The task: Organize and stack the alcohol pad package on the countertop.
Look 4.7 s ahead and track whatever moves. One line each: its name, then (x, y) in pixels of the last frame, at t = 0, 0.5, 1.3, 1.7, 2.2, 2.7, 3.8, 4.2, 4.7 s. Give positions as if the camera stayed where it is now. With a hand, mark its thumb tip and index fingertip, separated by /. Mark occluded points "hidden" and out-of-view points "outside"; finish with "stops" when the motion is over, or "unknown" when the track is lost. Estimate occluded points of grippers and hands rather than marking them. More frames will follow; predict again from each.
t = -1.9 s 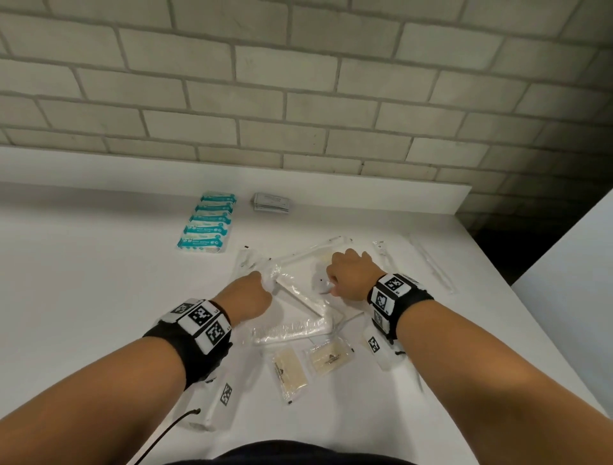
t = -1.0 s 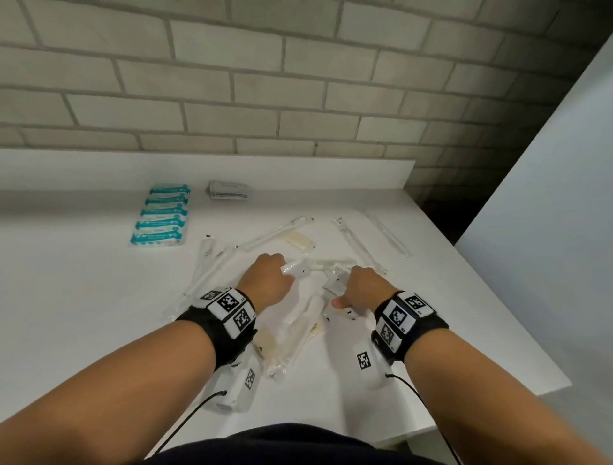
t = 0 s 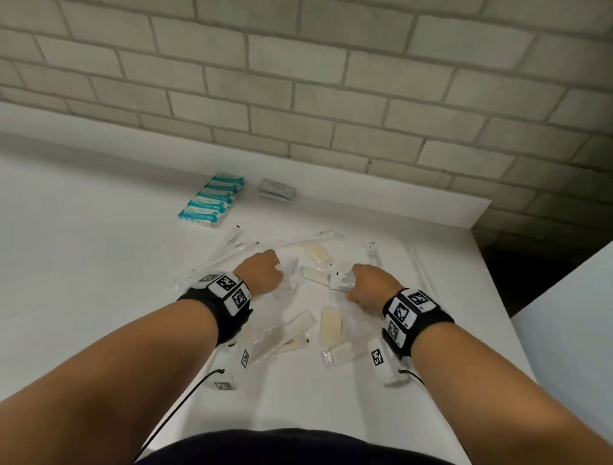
white alcohol pad packets: (342, 281) (341, 284) (333, 231) (313, 223) (292, 231) (266, 217) (201, 206) (182, 197) (203, 206)
left hand: (280, 270)/(275, 264) (304, 290)/(293, 274) (299, 226)/(308, 235) (332, 240)/(336, 219) (294, 218)/(311, 222) (266, 227)/(272, 206) (200, 216)/(208, 195) (195, 201)/(201, 187) (196, 200)/(206, 193)
right hand: (351, 293)/(353, 282) (350, 298)/(348, 278) (332, 236)/(332, 232) (322, 221)/(333, 221) (335, 226)/(332, 222) (271, 219)/(271, 211) (205, 203)/(207, 192) (205, 233)/(184, 221) (207, 213)/(213, 204)

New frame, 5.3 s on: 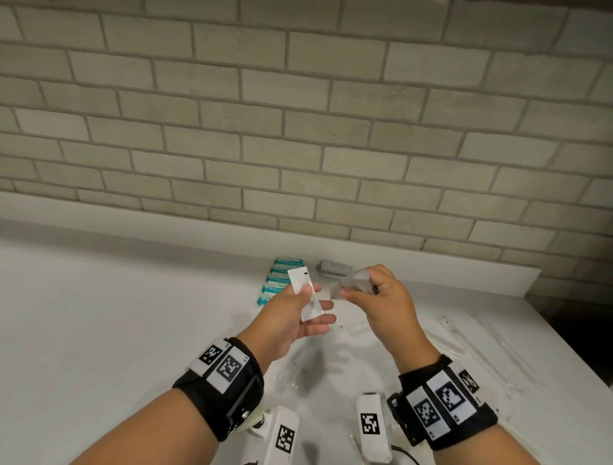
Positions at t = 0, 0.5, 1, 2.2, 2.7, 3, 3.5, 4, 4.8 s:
white alcohol pad packets: (330, 288) (334, 290) (359, 302) (401, 333) (385, 337) (364, 317) (335, 305) (342, 315) (341, 290)
left hand: (308, 283)/(321, 284) (329, 291)/(337, 281) (310, 290)/(318, 279) (349, 399)/(342, 381) (340, 326)/(348, 337) (353, 278)/(372, 310) (339, 291)/(352, 291) (354, 307)/(359, 305) (339, 278)/(329, 269)
right hand: (341, 290)/(343, 282) (333, 293)/(332, 281) (344, 292)/(350, 287) (387, 323)/(388, 320) (382, 316)/(374, 317) (363, 294)/(350, 297) (340, 304)/(350, 268) (329, 344)/(330, 253) (347, 297)/(345, 299)

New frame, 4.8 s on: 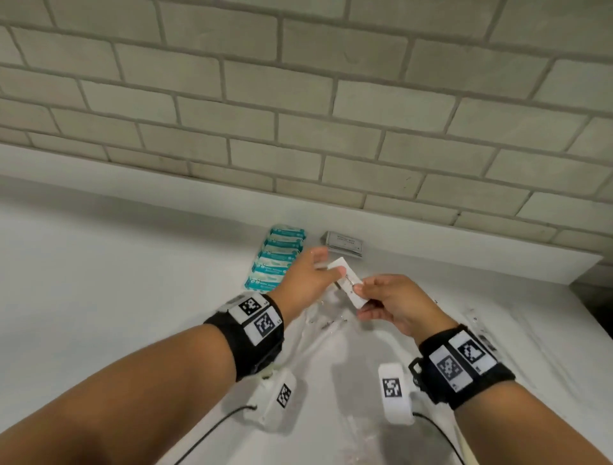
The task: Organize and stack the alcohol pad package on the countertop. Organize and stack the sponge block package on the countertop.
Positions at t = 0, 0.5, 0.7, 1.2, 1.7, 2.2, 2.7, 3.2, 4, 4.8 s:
white alcohol pad packets: (348, 282) (351, 271) (349, 268) (348, 267) stops
beige sponge block packets: hidden hidden hidden hidden (476, 464) (478, 457) (452, 415) (485, 395) (444, 381) (429, 380)
left hand: (346, 268)/(334, 252) (338, 278)/(337, 266) (345, 277)/(340, 263) (340, 279)/(334, 263) (330, 345)/(328, 314) outside/(380, 448) (373, 458)/(370, 437) outside/(414, 422) (444, 446)/(423, 410) (421, 405)/(409, 362)
right hand: (354, 291)/(352, 293) (350, 264)/(353, 270) (351, 285)/(349, 265) (354, 285)/(351, 260) (405, 343)/(394, 317) (494, 442)/(478, 441) (467, 463)/(482, 424) (509, 441)/(502, 395) (483, 403)/(485, 397) (482, 423)/(461, 388)

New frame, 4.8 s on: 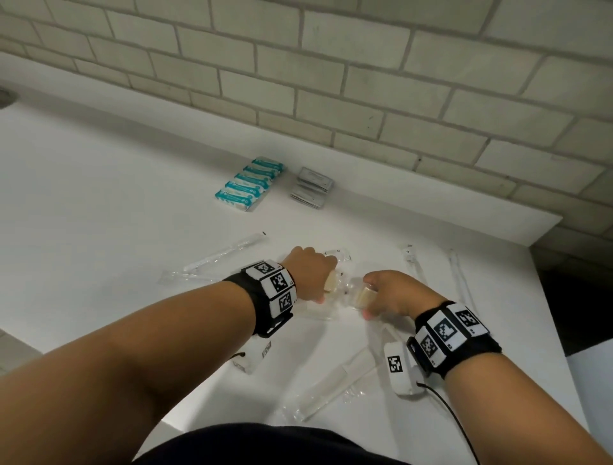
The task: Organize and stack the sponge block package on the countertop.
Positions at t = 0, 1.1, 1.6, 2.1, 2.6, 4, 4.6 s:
beige sponge block packets: (350, 290) (308, 213) (259, 208) (215, 188) (204, 201) (207, 211) (196, 201)
left hand: (324, 295)/(328, 266) (297, 191)/(315, 196) (250, 194)/(259, 186) (213, 196)/(216, 178) (191, 192)/(201, 184) (200, 193)/(209, 186) (186, 195)/(194, 190)
right hand: (367, 313)/(364, 292) (310, 200)/(312, 200) (266, 203)/(272, 210) (231, 208)/(235, 209) (224, 215)/(224, 218) (197, 197)/(201, 196) (227, 239)/(236, 235)

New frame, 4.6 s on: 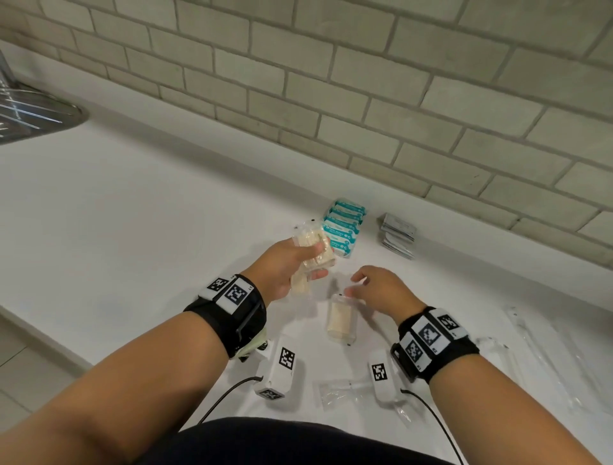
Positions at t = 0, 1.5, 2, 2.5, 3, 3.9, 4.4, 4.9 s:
beige sponge block packets: (314, 248) (331, 263) (311, 262) (337, 270) (343, 295) (344, 253) (344, 284) (346, 314)
left hand: (322, 247)/(328, 241) (343, 265)/(345, 247) (314, 249)/(325, 247) (336, 254)/(333, 256) (346, 259)/(339, 260) (319, 215)/(341, 243) (351, 259)/(352, 254) (345, 287)/(329, 291)
right hand: (346, 292)/(352, 287) (346, 256)/(348, 257) (348, 286)/(353, 293) (342, 252)/(343, 246) (343, 279)/(343, 260) (351, 255)/(357, 260) (352, 260)/(352, 257) (353, 306)/(365, 304)

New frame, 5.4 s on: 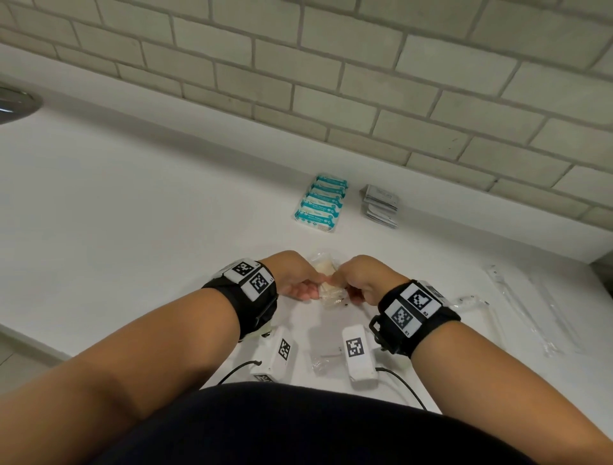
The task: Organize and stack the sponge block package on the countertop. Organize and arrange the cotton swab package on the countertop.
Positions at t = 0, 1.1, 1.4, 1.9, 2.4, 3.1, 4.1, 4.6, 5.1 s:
beige sponge block packets: (329, 282) (336, 263) (335, 264) (333, 264) (379, 221) (376, 239) stops
long clear cotton swab packages: hidden hidden hidden hidden hidden hidden (398, 312) (383, 295) (466, 292)
slim clear swab package: hidden hidden hidden hidden hidden hidden (442, 306) (445, 284) (601, 305)
left hand: (327, 280)/(320, 286) (333, 276)/(333, 231) (329, 275)/(338, 242) (328, 272)/(335, 241) (372, 227)/(371, 226) (369, 222)/(363, 222) (365, 340)/(372, 303) (380, 326)/(358, 299) (450, 308)/(440, 304)
right hand: (330, 285)/(335, 284) (337, 277)/(339, 261) (343, 279)/(341, 263) (341, 277)/(341, 265) (380, 230)/(375, 226) (381, 239)/(383, 242) (464, 325)/(443, 293) (467, 306)/(464, 297) (608, 340)/(600, 333)

